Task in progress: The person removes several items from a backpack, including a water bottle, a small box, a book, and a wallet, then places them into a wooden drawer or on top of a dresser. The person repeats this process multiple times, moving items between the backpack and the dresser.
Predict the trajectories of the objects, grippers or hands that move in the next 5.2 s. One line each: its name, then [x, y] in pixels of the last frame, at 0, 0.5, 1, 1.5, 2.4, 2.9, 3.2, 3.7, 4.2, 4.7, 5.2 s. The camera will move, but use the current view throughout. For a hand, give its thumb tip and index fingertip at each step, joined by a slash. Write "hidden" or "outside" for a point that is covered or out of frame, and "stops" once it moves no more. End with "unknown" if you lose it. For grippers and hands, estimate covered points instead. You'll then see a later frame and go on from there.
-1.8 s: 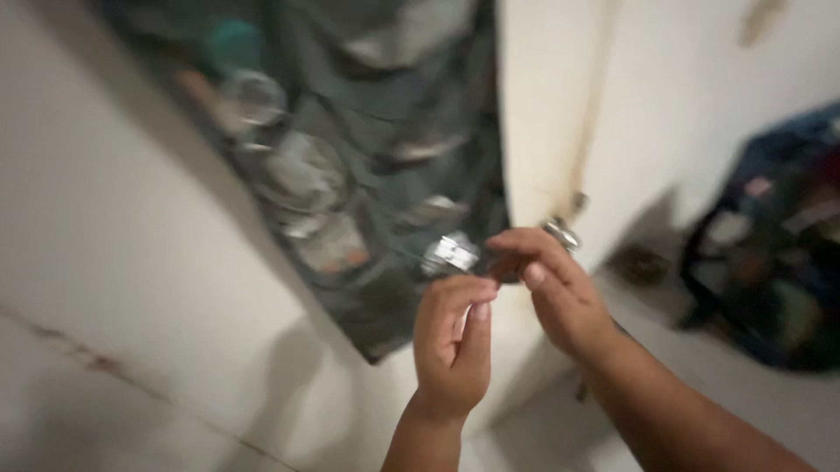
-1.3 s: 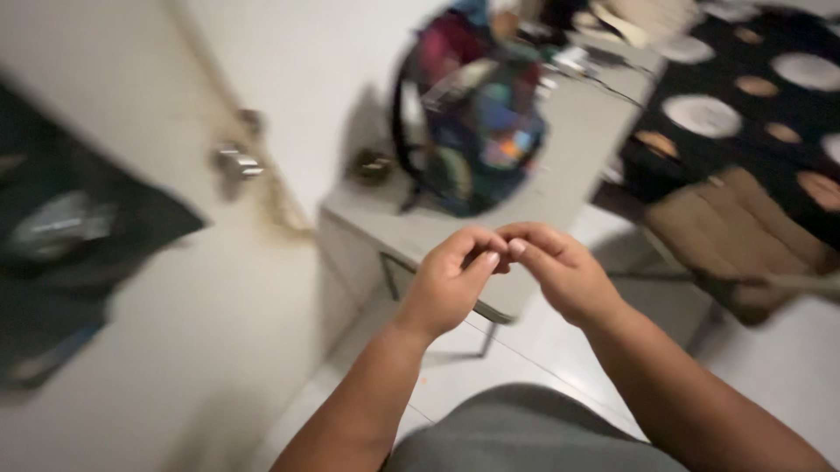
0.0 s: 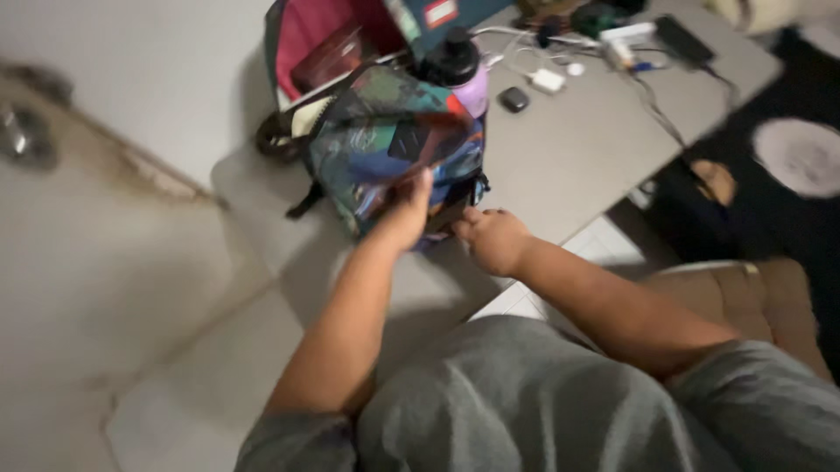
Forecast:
multicolored backpack: [383, 131] [382, 117] [389, 121] [392, 123] [411, 101] [407, 118] [391, 122] [395, 122] [406, 115] [403, 101] [419, 104]
purple water bottle: [462, 79] [462, 79] [462, 79] [462, 79] [462, 79] [462, 79] [462, 79] [462, 79] [462, 79] [503, 63] outside
left hand: [421, 167]/[434, 166] [391, 148]/[422, 155] [408, 161]/[437, 168] [459, 235]/[454, 240] [389, 158]/[383, 83] [413, 267]/[425, 259] [407, 255]/[425, 229] [416, 225]/[410, 225] [423, 166]/[413, 135] [521, 184]/[517, 134] [529, 185]/[527, 143]
right hand: [475, 247]/[454, 225] [495, 243]/[454, 220] [486, 249]/[446, 235] [505, 252]/[481, 239] [491, 145]/[449, 111] [486, 230]/[440, 191] [488, 207]/[464, 205] [487, 230]/[462, 210] [500, 169]/[500, 144] [489, 106]/[499, 33] outside

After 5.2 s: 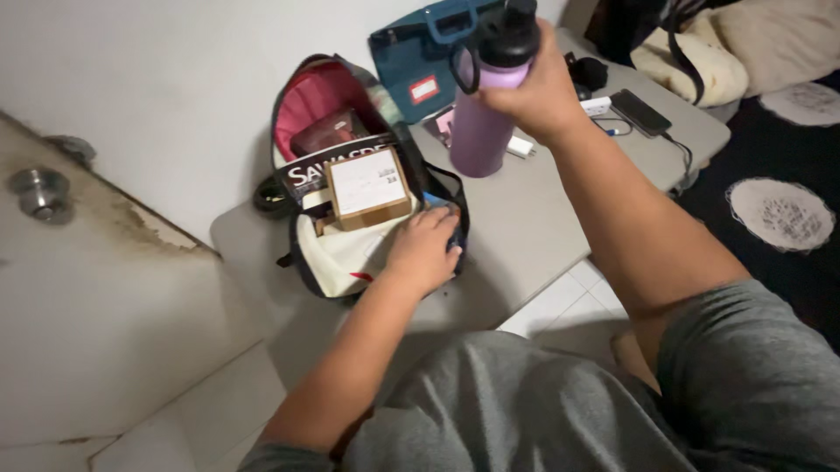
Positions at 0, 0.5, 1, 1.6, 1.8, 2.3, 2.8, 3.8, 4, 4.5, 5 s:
multicolored backpack: [361, 184] [367, 176] [367, 176] [366, 184] [345, 188] [349, 197] [348, 199] [431, 256] [431, 256] hidden hidden
purple water bottle: [490, 98] [543, 147] [545, 148] [544, 161] [544, 161] [544, 161] [544, 161] [544, 161] [544, 161] hidden hidden
small cardboard box with white label: [369, 186] [369, 186] [369, 186] [369, 186] [369, 186] [360, 194] [391, 158] [795, 456] outside hidden hidden
left hand: [458, 252]/[454, 216] [542, 252]/[545, 232] [554, 218]/[554, 201] [356, 179]/[338, 179] [384, 257]/[367, 227] [400, 314]/[397, 266] [406, 294]/[394, 272] [718, 392]/[727, 323] outside unknown
right hand: [483, 95]/[508, 24] [533, 143]/[560, 104] [533, 146]/[562, 108] [472, 165]/[485, 107] [409, 234]/[388, 188] [379, 187]/[395, 189] [421, 156]/[406, 157] outside outside unknown

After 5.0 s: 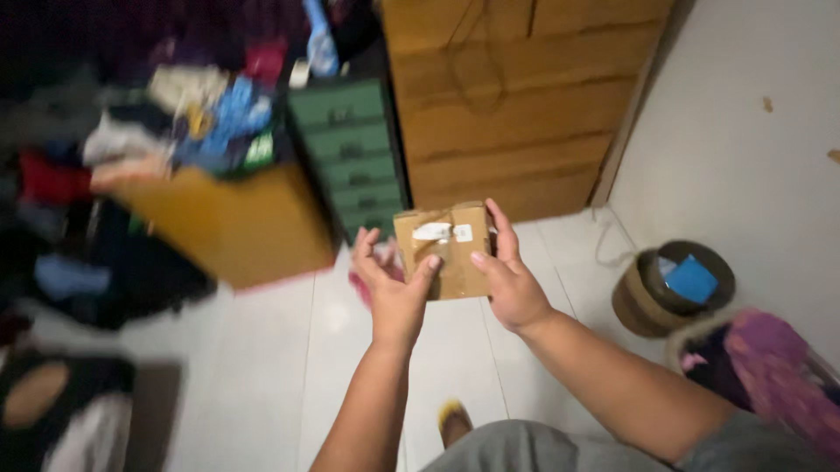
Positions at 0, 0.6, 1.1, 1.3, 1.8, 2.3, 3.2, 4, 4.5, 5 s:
small cardboard box with white label: [445, 250] [490, 86] [496, 66] [505, 53] [512, 19] [509, 15] [508, 17] [516, 25] [561, 39] [611, 10]
left hand: [431, 260]/[378, 233] [490, 113]/[467, 80] [494, 80]/[474, 65] [500, 71]/[482, 55] [508, 42]/[490, 23] [506, 38]/[488, 22] [505, 38]/[489, 21] [485, 29]/[496, 29] [502, 27]/[506, 26] [567, 25]/[562, 17]
right hand: [480, 257]/[488, 208] [491, 99]/[523, 65] [523, 35]/[513, 21] outside outside outside outside [522, 31]/[535, 15] [580, 29]/[584, 15] [631, 4]/[618, 0]

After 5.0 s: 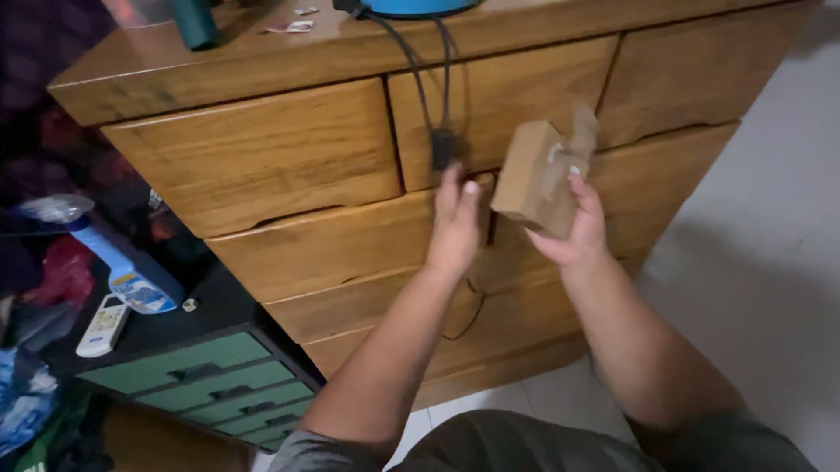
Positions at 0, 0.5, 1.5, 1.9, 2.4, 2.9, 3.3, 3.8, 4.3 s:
small cardboard box with white label: [541, 180] [546, 209] [707, 63] [574, 85] [538, 118] [528, 110] [533, 118] [540, 130] [552, 126]
wooden dresser drawer: [499, 111] [576, 132] [534, 169] [599, 224] [684, 291] [736, 282] stops
bundle of wooden sticks: hidden hidden hidden hidden hidden [500, 209] [492, 225] [500, 193] [513, 189]
left hand: [468, 187]/[457, 166] [460, 153]/[450, 104] [486, 156]/[459, 136] [476, 225]/[455, 193] [536, 246]/[539, 250] [511, 157]/[508, 165] [529, 173]/[528, 180] [523, 174]/[525, 179] [530, 161]/[534, 165]
right hand: [574, 173]/[543, 150] [584, 202]/[553, 181] [765, 68]/[735, 28] [581, 65]/[577, 11] [528, 91]/[528, 63] [542, 156]/[494, 101] [570, 143]/[523, 93] [553, 151]/[527, 128] [572, 175]/[519, 156]

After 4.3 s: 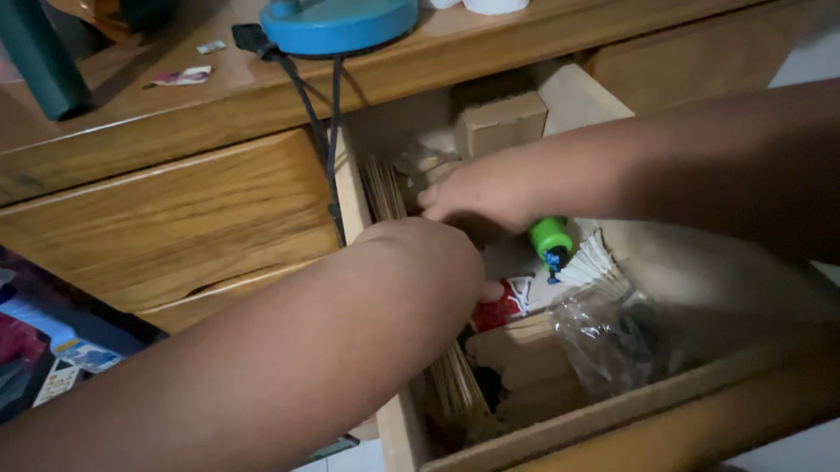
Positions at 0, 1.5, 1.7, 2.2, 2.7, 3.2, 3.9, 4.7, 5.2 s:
small cardboard box with white label: [453, 190] [441, 165] [459, 174] [459, 174] [459, 174] hidden hidden hidden hidden
wooden dresser drawer: [682, 433] [682, 433] [682, 433] [682, 433] [594, 380] [485, 306] [523, 301] [423, 177] [446, 294]
bundle of wooden sticks: [417, 288] [443, 273] [448, 289] hidden hidden hidden hidden hidden hidden
left hand: [431, 251]/[438, 250] [444, 231]/[447, 230] [450, 223]/[449, 224] [530, 261]/[555, 192] outside outside [291, 245]/[297, 245] [288, 214]/[266, 200] outside
right hand: [487, 242]/[423, 226] [472, 189]/[437, 168] [521, 185]/[469, 152] [605, 190]/[470, 155] outside [449, 397]/[442, 326] [464, 383]/[470, 319] [377, 260]/[366, 185] [389, 451]/outside

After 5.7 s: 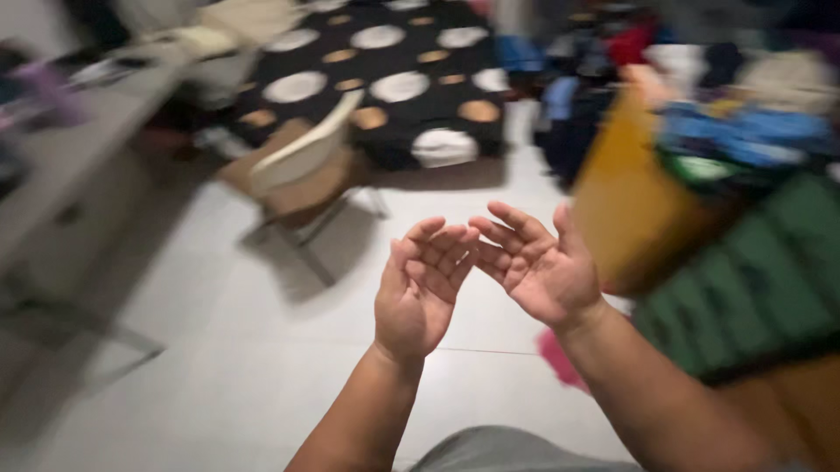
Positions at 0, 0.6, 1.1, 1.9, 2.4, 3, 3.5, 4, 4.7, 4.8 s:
left hand: [397, 236]/[439, 220] [15, 236]/[60, 207] outside outside outside outside outside outside outside outside
right hand: [567, 200]/[493, 203] [163, 154]/[101, 186] outside outside outside outside outside outside outside outside

